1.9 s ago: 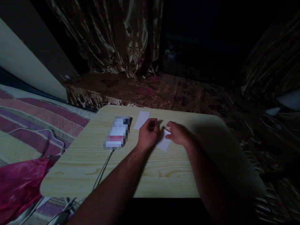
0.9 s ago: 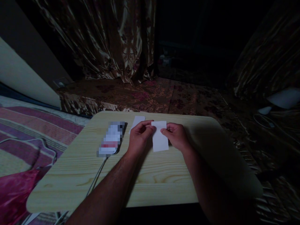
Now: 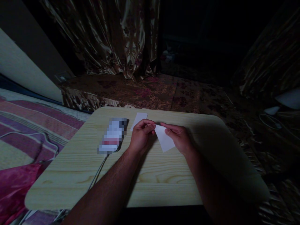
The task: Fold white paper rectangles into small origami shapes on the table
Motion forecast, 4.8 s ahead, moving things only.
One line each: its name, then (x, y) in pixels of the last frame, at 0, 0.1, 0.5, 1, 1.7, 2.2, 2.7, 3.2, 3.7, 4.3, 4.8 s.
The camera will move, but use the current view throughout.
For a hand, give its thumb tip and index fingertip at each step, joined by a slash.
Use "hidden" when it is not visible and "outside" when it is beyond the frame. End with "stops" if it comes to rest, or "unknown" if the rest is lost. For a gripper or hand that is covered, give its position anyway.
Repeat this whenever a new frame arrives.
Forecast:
white paper piece: (165, 138) (164, 138) (161, 134) (162, 127) (165, 128) (163, 133) (164, 134) (164, 134) (165, 135) (161, 130) (162, 130)
left hand: (155, 126)/(154, 124) (154, 124)/(153, 121) (159, 126)/(158, 127) (160, 131)/(162, 129) (162, 132)/(163, 130) (162, 131)/(161, 131) (166, 134)/(163, 127) (166, 133)/(163, 130) (165, 132)/(163, 129) (160, 127)/(158, 124) (160, 127)/(159, 125)
right hand: (166, 130)/(162, 124) (166, 131)/(162, 124) (166, 133)/(160, 124) (170, 130)/(167, 117) (168, 130)/(167, 129) (167, 129)/(167, 129) (168, 127)/(168, 127) (169, 126)/(169, 125) (170, 125)/(169, 123) (164, 131)/(164, 126) (164, 130)/(164, 126)

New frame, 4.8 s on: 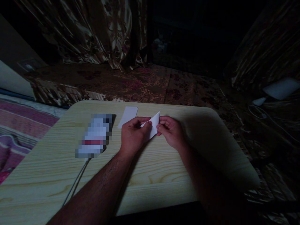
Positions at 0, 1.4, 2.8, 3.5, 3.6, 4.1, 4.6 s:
right hand: (156, 126)/(156, 121) (158, 123)/(158, 124) (160, 121)/(160, 124) (160, 120)/(162, 123) (160, 120)/(162, 123) (159, 121)/(159, 125) (161, 120)/(163, 124)

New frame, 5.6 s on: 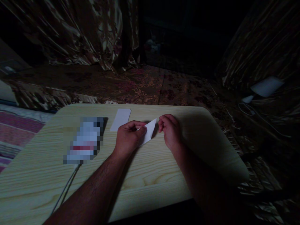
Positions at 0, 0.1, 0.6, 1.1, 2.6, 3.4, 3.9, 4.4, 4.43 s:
right hand: (162, 117)/(161, 120) (158, 119)/(156, 121) (152, 124)/(154, 128) (153, 124)/(156, 128) (153, 123)/(156, 128) (151, 124)/(153, 128) (152, 123)/(154, 130) (152, 124)/(156, 128) (152, 124)/(157, 128)

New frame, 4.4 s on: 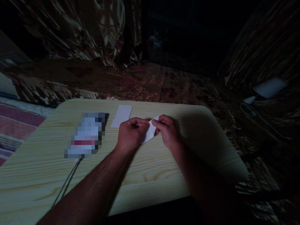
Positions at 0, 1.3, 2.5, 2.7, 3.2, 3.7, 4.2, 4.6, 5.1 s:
white paper piece: (151, 129) (151, 116) (150, 113) (150, 112) (148, 117) (147, 120) (145, 121) (149, 118) (150, 120)
left hand: (150, 123)/(148, 124) (151, 110)/(149, 110) (147, 108)/(146, 109) (148, 108)/(146, 107) (153, 113)/(153, 111) (150, 110)/(149, 109) (142, 105)/(141, 105) (149, 108)/(147, 110) (151, 109)/(150, 110)
right hand: (154, 121)/(158, 125) (154, 110)/(155, 113) (153, 111)/(156, 120) (153, 112)/(154, 119) (152, 116)/(155, 121) (151, 116)/(154, 122) (150, 118)/(154, 123) (152, 115)/(155, 121) (153, 113)/(156, 117)

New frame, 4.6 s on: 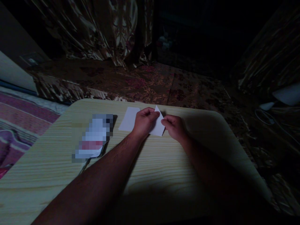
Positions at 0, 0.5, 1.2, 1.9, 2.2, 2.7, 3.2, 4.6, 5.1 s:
white paper piece: (158, 123) (160, 125) (164, 122) (162, 122) (162, 123) (162, 123) (165, 125) stops
left hand: (160, 113)/(157, 115) (162, 114)/(160, 115) (164, 118)/(164, 113) (162, 115)/(161, 113) (161, 115)/(162, 114) (160, 114)/(161, 113) (164, 116)/(162, 112) stops
right hand: (162, 120)/(164, 126) (164, 118)/(166, 122) (167, 116)/(166, 116) (168, 116)/(166, 112) (174, 110)/(169, 117) (166, 118)/(167, 120) (166, 117)/(167, 118) stops

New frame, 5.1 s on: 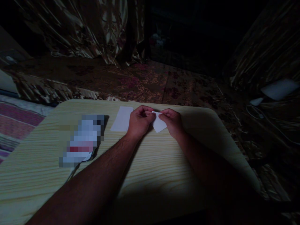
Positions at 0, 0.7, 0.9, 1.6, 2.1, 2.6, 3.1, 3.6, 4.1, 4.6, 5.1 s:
white paper piece: (158, 122) (159, 124) (159, 124) (159, 124) (158, 124) (159, 124) (159, 123) (160, 121) (160, 120) (156, 116) (154, 118)
left hand: (157, 114)/(153, 111) (157, 116)/(154, 112) (157, 116)/(154, 113) (156, 116)/(153, 113) (156, 114)/(156, 114) (155, 113)/(154, 116) (156, 113)/(154, 118) (156, 113)/(154, 118) (155, 113)/(153, 118) (153, 111)/(151, 112) (156, 111)/(153, 114)

